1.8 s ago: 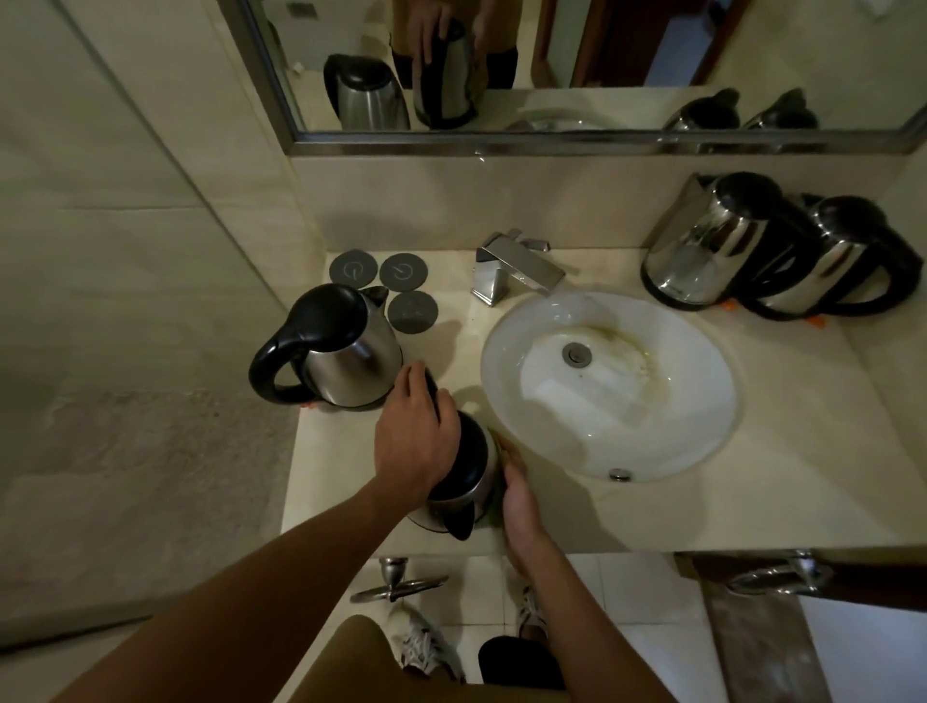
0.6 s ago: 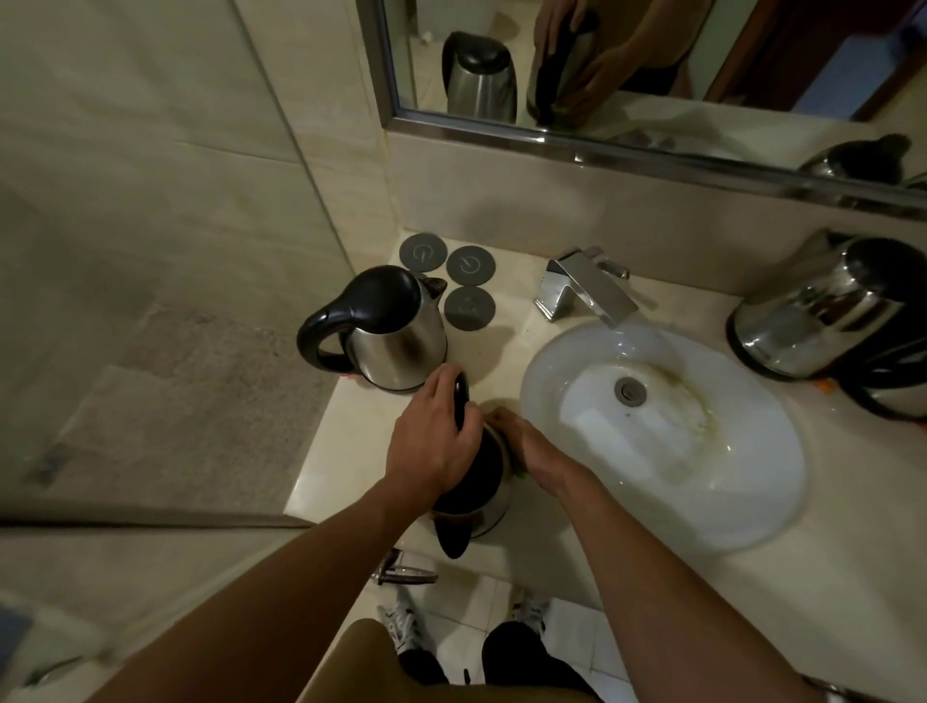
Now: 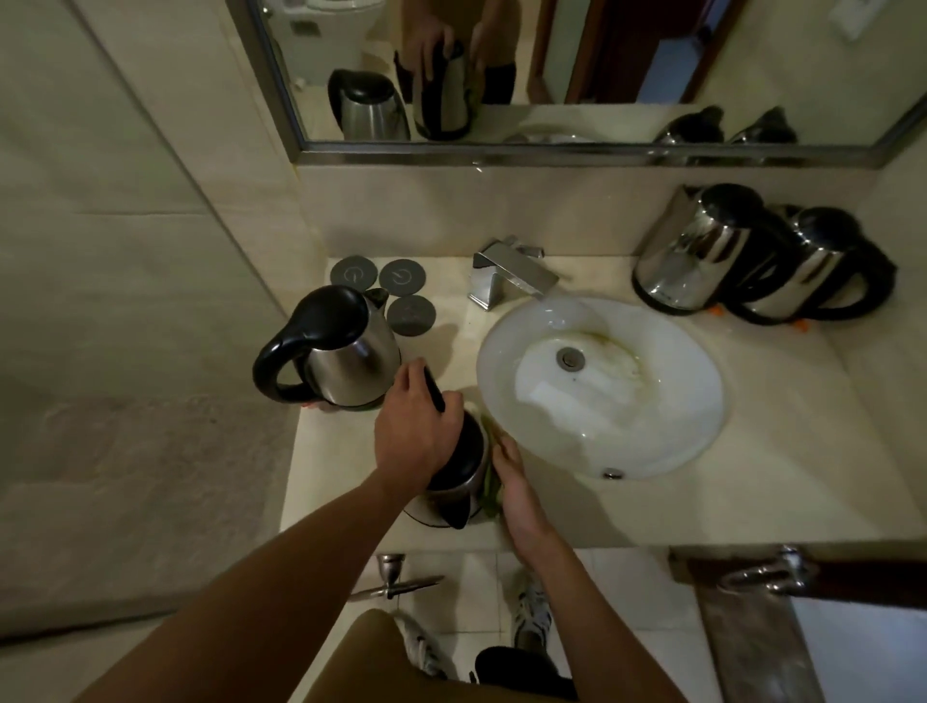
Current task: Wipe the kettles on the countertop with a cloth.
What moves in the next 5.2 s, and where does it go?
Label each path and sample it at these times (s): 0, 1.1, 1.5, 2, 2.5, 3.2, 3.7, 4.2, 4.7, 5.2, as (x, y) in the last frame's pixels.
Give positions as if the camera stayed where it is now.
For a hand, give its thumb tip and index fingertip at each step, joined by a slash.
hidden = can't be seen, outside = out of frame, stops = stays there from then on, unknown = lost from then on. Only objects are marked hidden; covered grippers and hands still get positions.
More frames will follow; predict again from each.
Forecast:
brushed steel kettle with black lid: (450, 467) (444, 460) (439, 440) (437, 394) (446, 360) (447, 347) stops
shiny steel kettle with black lid: (705, 249) (705, 249) (705, 249) (705, 249) (705, 249) (705, 249) (705, 249) (716, 244) (692, 266) (651, 302)
green cloth: (491, 486) (482, 484) (501, 433) (504, 414) (497, 385) (604, 352) (807, 327) (850, 342) (817, 340) (774, 352)
left hand: (450, 386)/(424, 360) (452, 383)/(429, 356) (462, 372)/(444, 338) (470, 330)/(462, 296) (484, 300)/(482, 280) (543, 314)/(547, 295) (737, 301)/(723, 310) (790, 234)/(795, 262) (687, 242)/(696, 281) (643, 265)/(638, 305)
right hand: (491, 444)/(484, 424) (493, 445)/(484, 432) (512, 406)/(492, 398) (500, 380)/(487, 384) (494, 347)/(492, 351) (581, 318)/(578, 321) (780, 297)/(784, 303) (837, 307)/(835, 314) (793, 307)/(793, 312) (749, 319)/(748, 324)

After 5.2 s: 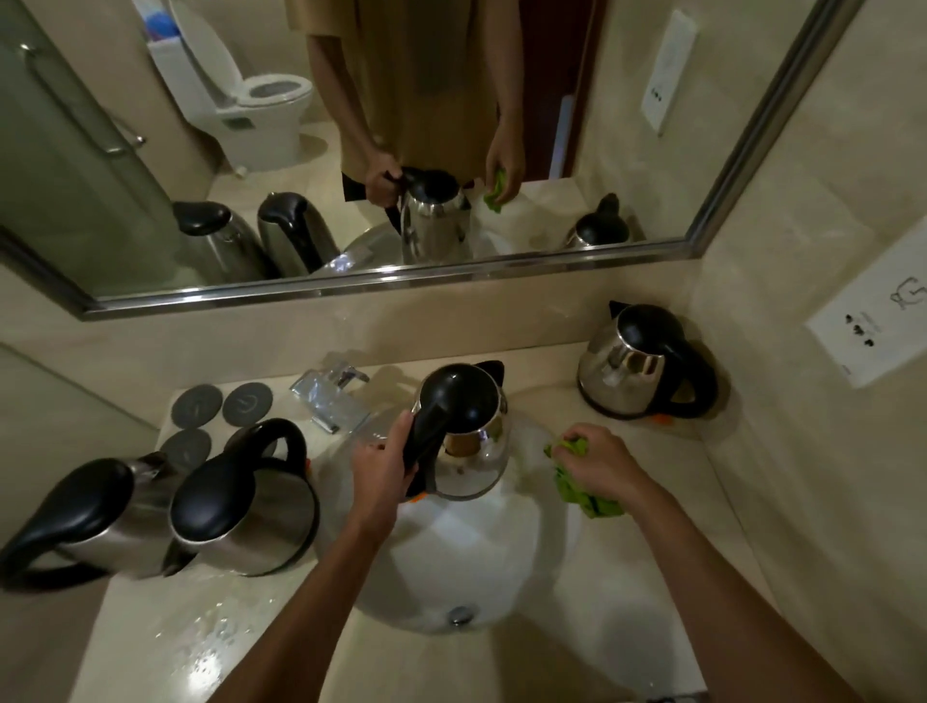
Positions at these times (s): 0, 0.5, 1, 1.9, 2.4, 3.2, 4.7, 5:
shiny steel kettle with black lid: (461, 429) (333, 575) (272, 629) (249, 656) (244, 670) (261, 654) stops
green cloth: (582, 481) (439, 608) (337, 674) outside outside (270, 684) (247, 657) (226, 601)
left hand: (412, 411)/(419, 452) (239, 580)/(242, 642) (169, 662)/outside (141, 702)/outside outside (184, 651)/(189, 631) (150, 670)/(157, 661) (151, 669)/(158, 666)
right hand: (554, 445)/(558, 448) (405, 559)/(413, 564) (347, 609)/(327, 642) outside/(333, 702) outside (255, 682)/(297, 640) (229, 657)/(238, 654) (202, 614)/(217, 596)

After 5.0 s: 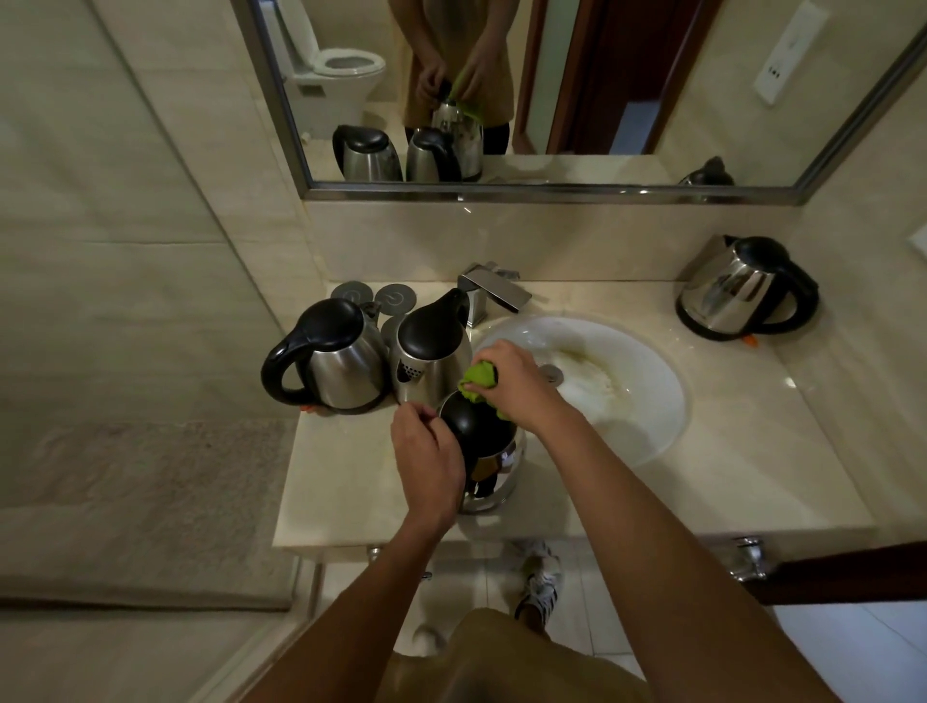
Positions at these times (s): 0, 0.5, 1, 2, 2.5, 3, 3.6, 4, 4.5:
green cloth: (481, 381) (520, 403) (529, 473) (522, 450) (519, 434) (522, 435) (503, 469) (498, 473) (490, 506)
left hand: (431, 419)/(437, 417) (430, 420)/(437, 416) (436, 419)/(440, 417) (440, 416)/(442, 417) (440, 417)/(442, 418) (440, 416)/(443, 418) (441, 416)/(443, 419) (444, 419)/(443, 422) (420, 476)/(442, 504)
right hand: (464, 388)/(473, 378) (499, 408)/(512, 401) (532, 460)/(527, 444) (539, 421)/(519, 419) (524, 435)/(518, 406) (532, 428)/(520, 412) (494, 477)/(526, 443) (468, 494)/(522, 450) (475, 515)/(498, 482)

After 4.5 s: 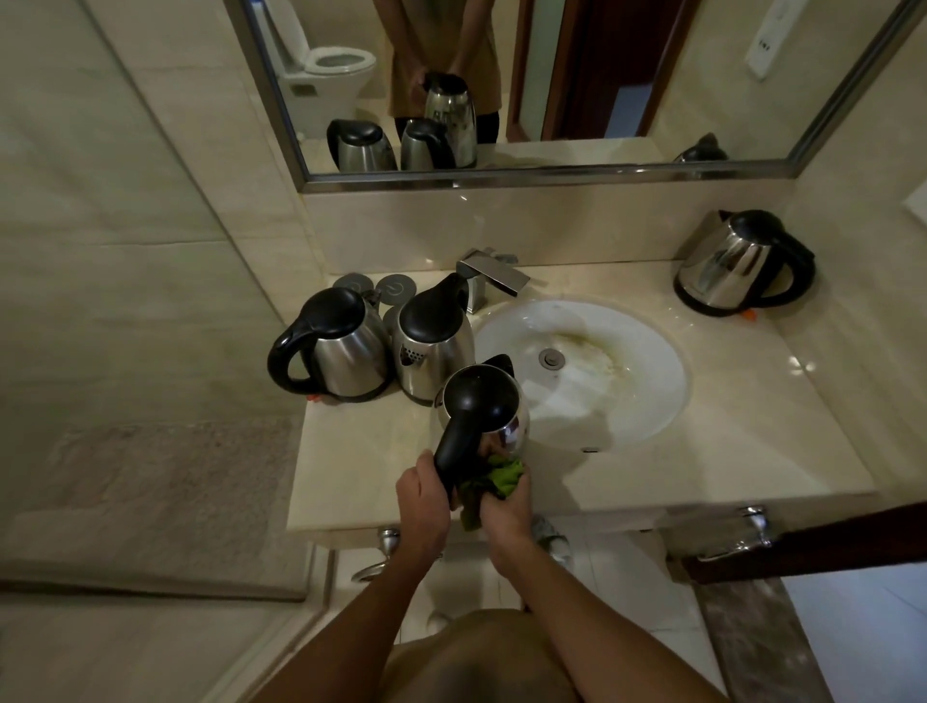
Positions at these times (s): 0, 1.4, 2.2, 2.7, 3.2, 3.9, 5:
green cloth: (497, 483) (503, 443) (507, 493) (485, 486) (504, 446) (519, 396) (528, 438)
left hand: (427, 455)/(450, 481) (468, 459)/(463, 478) (468, 459)/(465, 481) (469, 460)/(467, 470) (470, 463)/(470, 470) (469, 464)/(472, 479) (477, 370)/(458, 367)
right hand: (482, 492)/(503, 460) (486, 452)/(533, 403) (504, 482)/(525, 467) (516, 463)/(473, 459) (513, 437)/(515, 432) (530, 396)/(520, 384) (544, 404)/(536, 419)

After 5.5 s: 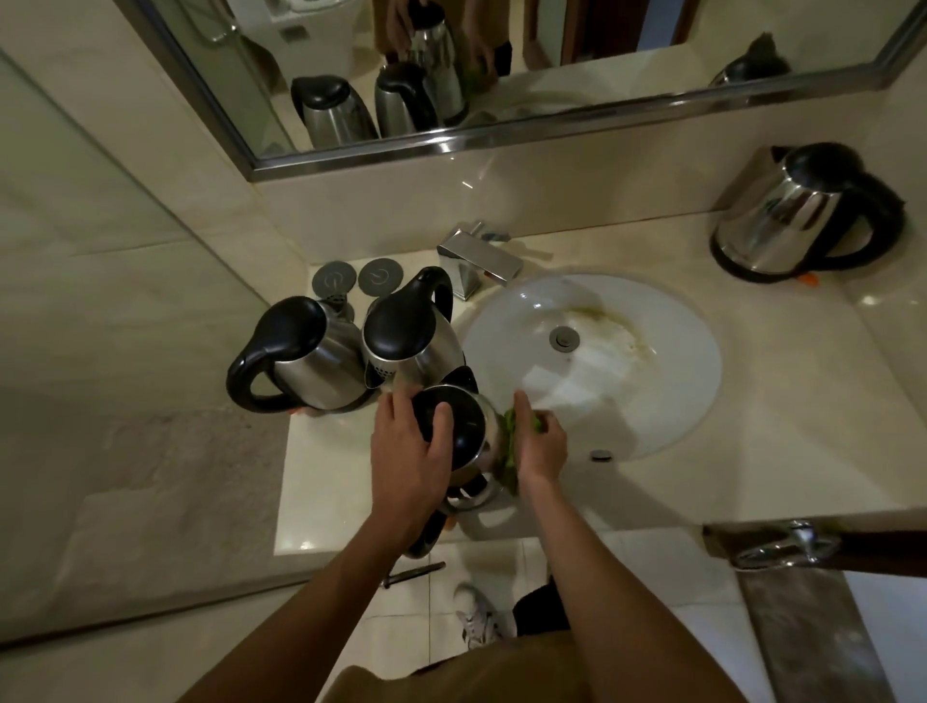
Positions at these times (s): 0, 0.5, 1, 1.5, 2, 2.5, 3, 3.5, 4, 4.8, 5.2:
shiny steel kettle with black lid: (450, 446) (452, 440) (454, 446) (459, 443) (446, 447) (447, 459) (449, 468) (449, 468) (443, 474) stops
green cloth: (516, 442) (497, 401) (498, 462) (489, 394) (485, 407) (495, 443) (499, 433) (497, 462) (497, 454) (484, 448) (481, 445)
left hand: (443, 403)/(428, 391) (444, 402)/(427, 389) (443, 401)/(429, 392) (446, 403)/(431, 389) (441, 412)/(416, 382) (440, 429)/(428, 394) (447, 438)/(444, 402) (448, 439)/(435, 397) (461, 407)/(436, 403) (458, 426)/(433, 400) (427, 413)/(420, 422)
right hand: (518, 391)/(512, 418) (514, 381)/(498, 369) (504, 460)/(510, 445) (485, 378)/(468, 384) (496, 398)/(485, 376) (504, 411)/(490, 395) (512, 406)/(483, 393) (505, 420)/(490, 412) (508, 417)/(482, 410) (481, 405)/(456, 390) (483, 412)/(463, 394)

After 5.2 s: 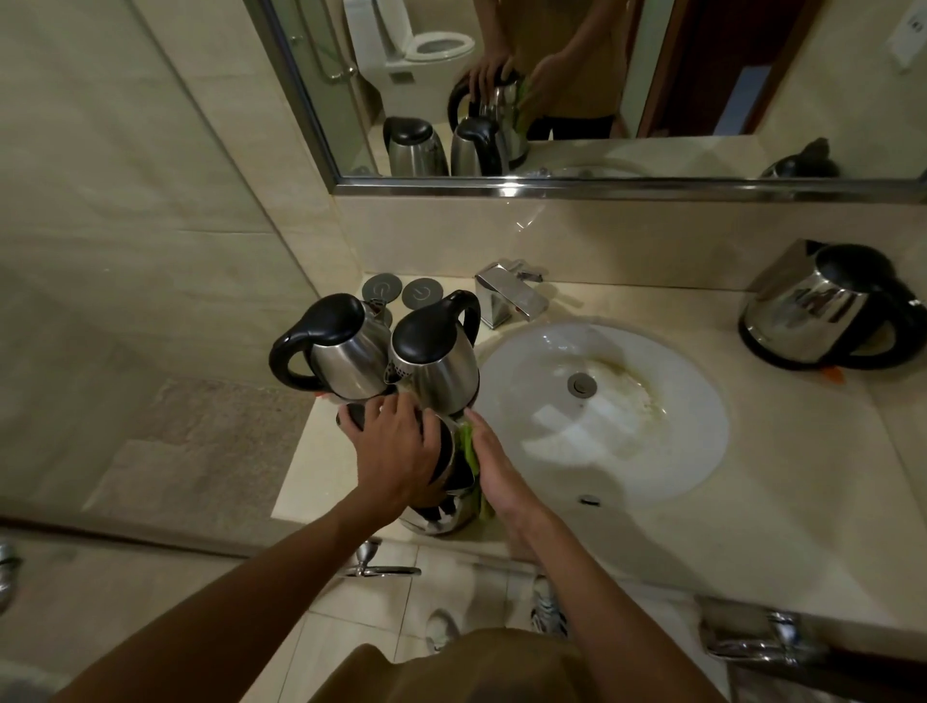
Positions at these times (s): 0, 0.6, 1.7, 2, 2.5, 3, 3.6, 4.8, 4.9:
shiny steel kettle with black lid: (429, 470) (423, 468) (423, 463) (420, 463) (407, 472) stops
green cloth: (469, 454) (478, 463) (453, 424) (476, 465) (452, 435) (405, 422) hidden hidden hidden
left hand: (427, 412)/(420, 421) (412, 395)/(410, 414) (409, 395)/(407, 412) (421, 396)/(410, 413) (411, 403)/(402, 407) (378, 390)/(383, 381) (377, 393)/(385, 387) stops
right hand: (476, 423)/(464, 406) (485, 426)/(466, 425) (456, 394)/(434, 394) (480, 434)/(448, 448) (452, 413)/(432, 428) (388, 395)/(371, 406) (410, 413)/(398, 434) (397, 416)/(393, 441) (397, 415)/(395, 442)

